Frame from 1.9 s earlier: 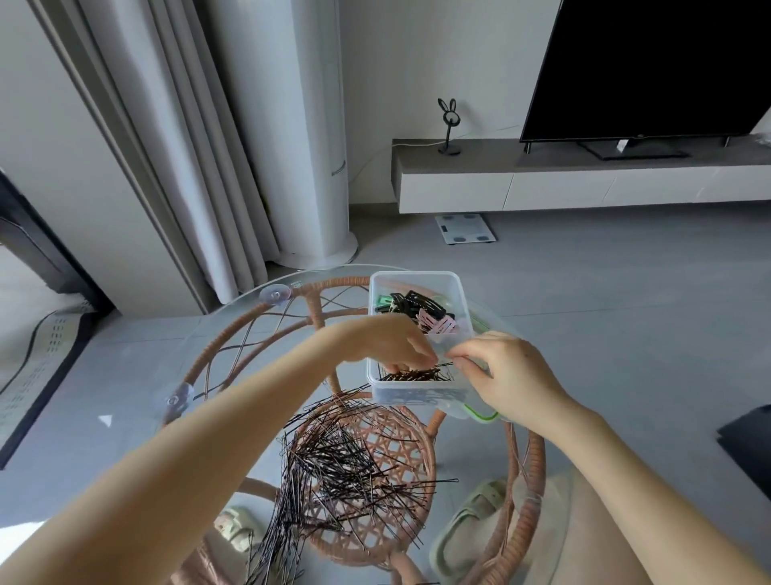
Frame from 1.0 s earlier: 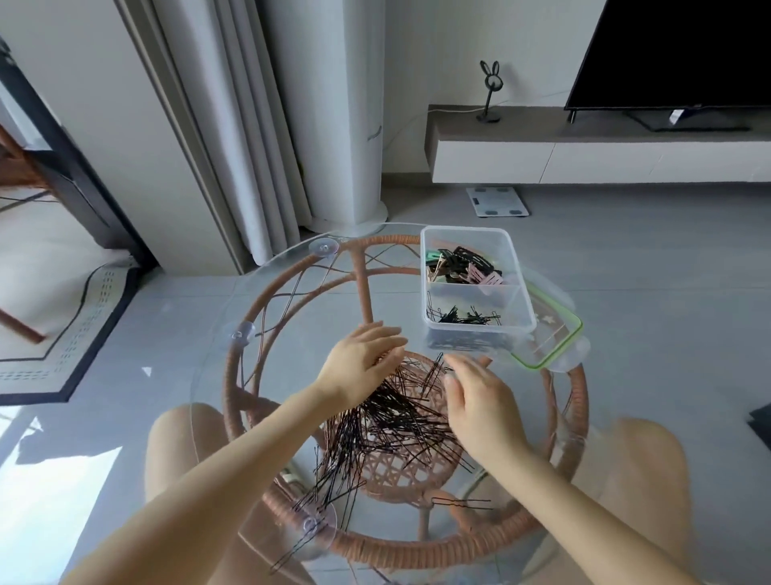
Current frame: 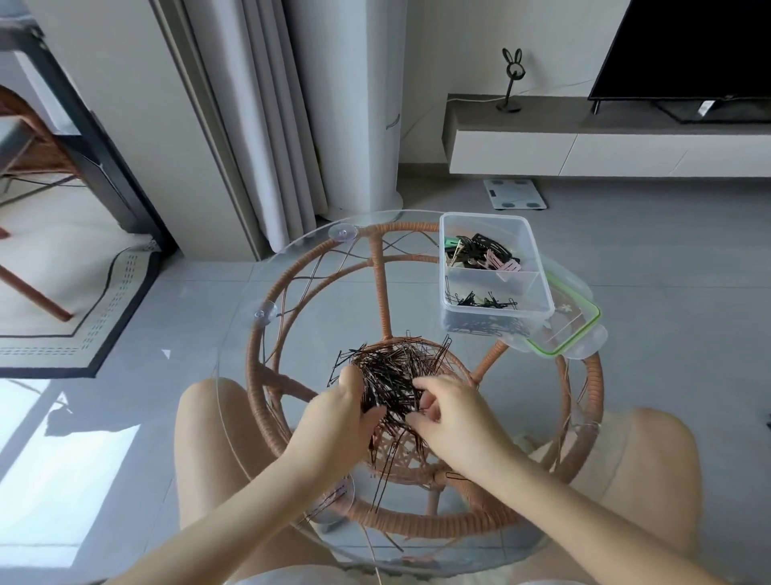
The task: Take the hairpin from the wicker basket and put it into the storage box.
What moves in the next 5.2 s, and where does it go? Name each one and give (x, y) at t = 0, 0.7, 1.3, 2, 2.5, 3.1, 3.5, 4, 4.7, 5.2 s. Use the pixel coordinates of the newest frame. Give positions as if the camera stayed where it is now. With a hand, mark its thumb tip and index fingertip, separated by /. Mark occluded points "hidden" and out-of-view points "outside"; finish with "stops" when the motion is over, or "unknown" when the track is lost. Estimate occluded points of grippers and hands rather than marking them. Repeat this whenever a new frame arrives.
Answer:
bunch of black hairpins: (388, 381) (387, 383) (386, 386) (386, 386) (386, 386) (386, 386) (386, 386) (379, 390) (376, 396) (374, 387)
left hand: (385, 396)/(361, 384) (381, 408)/(377, 348) (349, 349)/(356, 336) (406, 268)/(417, 256) (507, 275)/(507, 284) (432, 283)/(423, 281) (361, 429)/(321, 403) (373, 475)/(349, 436) (331, 501)/(326, 453) (365, 390)/(341, 357)
right hand: (406, 406)/(408, 365) (406, 396)/(396, 352) (438, 356)/(426, 341) (469, 296)/(458, 292) (582, 279)/(570, 279) (488, 368)/(482, 336) (413, 417)/(440, 372) (383, 321)/(402, 320) (441, 503)/(464, 455) (387, 400)/(412, 381)

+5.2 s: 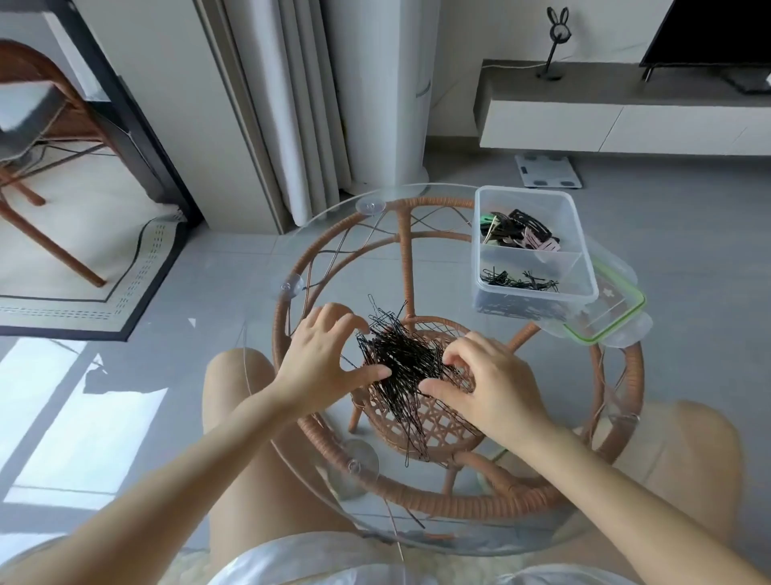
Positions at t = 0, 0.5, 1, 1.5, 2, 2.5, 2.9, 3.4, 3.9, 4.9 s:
bunch of black hairpins: (404, 364) (401, 363) (410, 355) (400, 353) (406, 356) (406, 356) (406, 356) (406, 356) (409, 354) (419, 372)
left hand: (394, 367)/(369, 332) (394, 378)/(417, 331) (385, 351)/(388, 341) (382, 336)/(384, 331) (396, 297)/(400, 288) (525, 221)/(527, 213) (531, 276)/(520, 270) (537, 232)/(532, 240) (398, 291)/(394, 274) (390, 307)/(394, 297)
right hand: (418, 379)/(442, 360) (411, 376)/(422, 337) (453, 350)/(454, 324) (537, 258)/(535, 241) (511, 258)/(512, 263) (583, 241)/(576, 244) (591, 256)/(586, 265) (580, 271)/(576, 284) (449, 342)/(452, 312) (439, 368)/(441, 318)

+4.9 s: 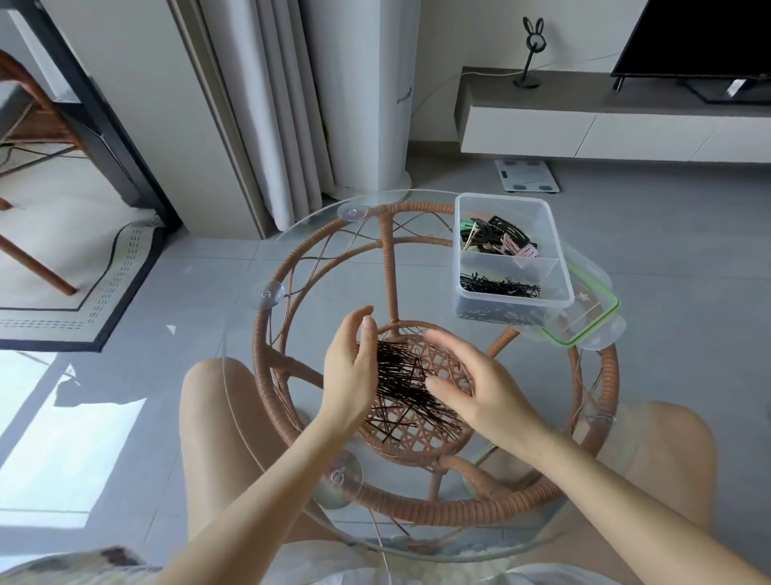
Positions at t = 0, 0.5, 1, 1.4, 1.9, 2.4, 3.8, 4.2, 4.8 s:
left hand: (371, 316)/(376, 305) (394, 430)/(396, 325) (389, 376)/(386, 360) (387, 367)/(380, 355) (377, 354)/(368, 357) (415, 277)/(393, 287) (492, 253)/(491, 248) (353, 342)/(343, 340) (339, 364)/(349, 327)
right hand: (421, 377)/(422, 327) (402, 422)/(420, 346) (417, 373)/(415, 364) (456, 336)/(461, 342) (503, 268)/(506, 268) (503, 276)/(498, 280) (526, 308)/(519, 316) (424, 350)/(444, 337) (454, 399)/(456, 378)

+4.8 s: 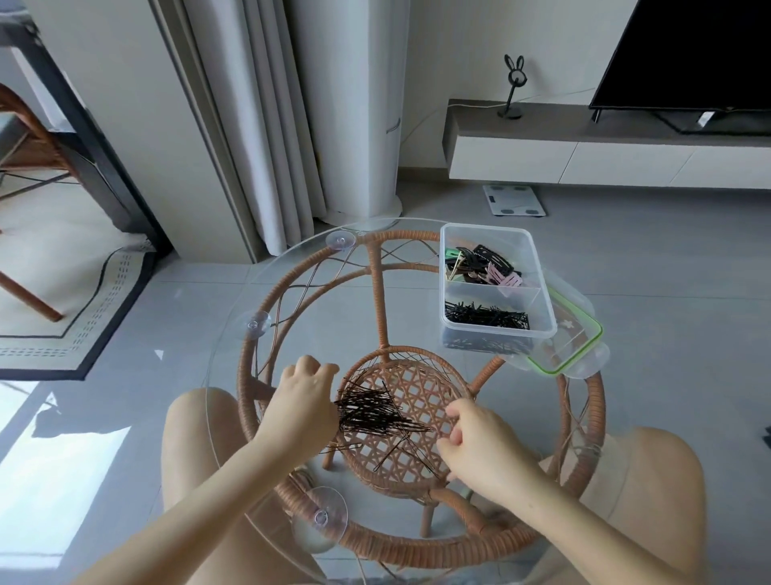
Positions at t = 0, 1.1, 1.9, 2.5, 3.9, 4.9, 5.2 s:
bunch of black hairpins: (371, 410) (362, 413) (469, 310) (472, 314) (485, 315) stops
left hand: (324, 396)/(335, 357) (359, 425)/(359, 387) (383, 417)/(384, 362) (372, 388)/(384, 383) (441, 298)/(434, 307) (399, 358)/(388, 344) (335, 403)/(314, 403)
right hand: (440, 431)/(443, 408) (381, 412)/(377, 397) (493, 313)/(488, 306) (471, 306)/(486, 302) (490, 320)/(493, 323) (428, 400)/(431, 352) (386, 364)/(392, 351)

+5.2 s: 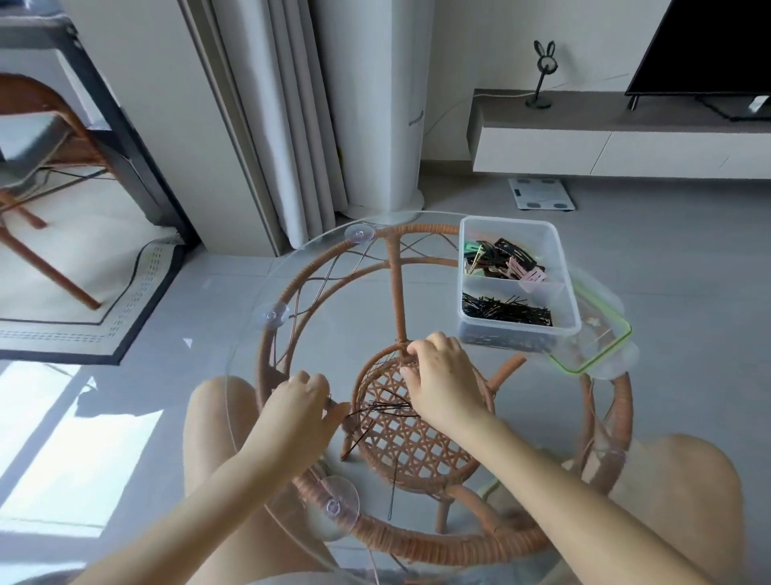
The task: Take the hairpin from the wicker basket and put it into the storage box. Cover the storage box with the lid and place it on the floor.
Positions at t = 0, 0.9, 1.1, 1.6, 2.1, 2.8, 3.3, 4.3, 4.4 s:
clear plastic storage box: (516, 282) (516, 282) (516, 282) (516, 282) (516, 282) (516, 282) (514, 284) (418, 341) (418, 341)
clear lid with green rim and flowers: (593, 327) (593, 327) (593, 327) (593, 327) (593, 327) (593, 327) (607, 323) (578, 278) (576, 232)
left hand: (349, 396)/(328, 396) (343, 425)/(369, 426) (348, 420)/(366, 419) (406, 316)/(403, 321) (517, 282)/(510, 293) (380, 345)/(383, 344) (475, 283)/(441, 261) (365, 285)/(366, 288) (362, 269)/(362, 282)
right hand: (401, 359)/(407, 345) (424, 412)/(412, 410) (446, 373)/(453, 383) (524, 275)/(528, 295) (557, 261)/(536, 278) (594, 277)/(570, 291) (608, 329)/(646, 333) (654, 268)/(646, 266) (636, 228)/(637, 225)

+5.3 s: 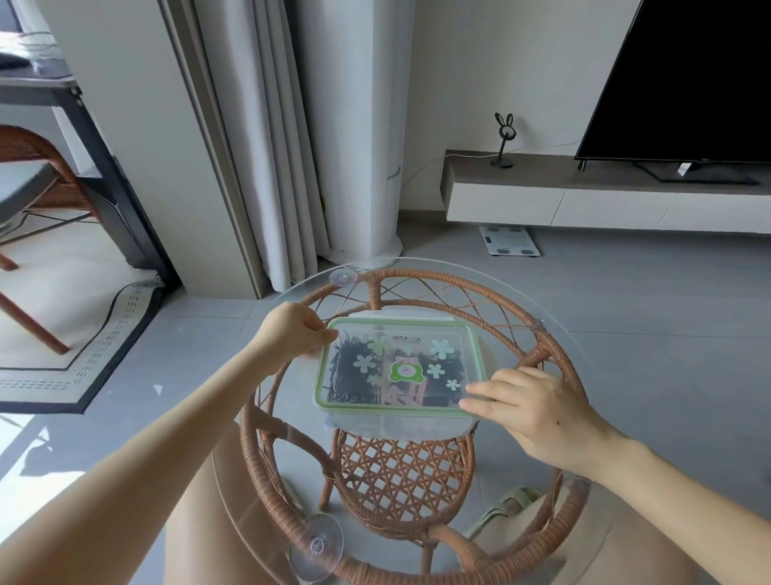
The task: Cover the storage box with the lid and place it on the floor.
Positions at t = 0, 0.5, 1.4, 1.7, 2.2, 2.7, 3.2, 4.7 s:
clear plastic storage box: (400, 375) (401, 375) (400, 377) (366, 381) (370, 383) (352, 369) (157, 423) (378, 409)
clear lid with green rim and flowers: (400, 365) (402, 365) (399, 370) (365, 375) (369, 377) (351, 361) (153, 413) (379, 406)
left hand: (337, 330)/(326, 337) (333, 325)/(311, 322) (331, 330)/(325, 379) (344, 284)/(317, 289) (332, 376)/(317, 424) (325, 373)/(316, 394) (70, 464)/(50, 453) (342, 386)/(335, 387)
right hand: (500, 403)/(464, 400) (460, 360)/(483, 348) (458, 364)/(479, 384) (410, 379)/(431, 432) (410, 342)/(437, 369) (383, 363)/(400, 395) (311, 385)/(313, 385) (438, 346)/(449, 339)

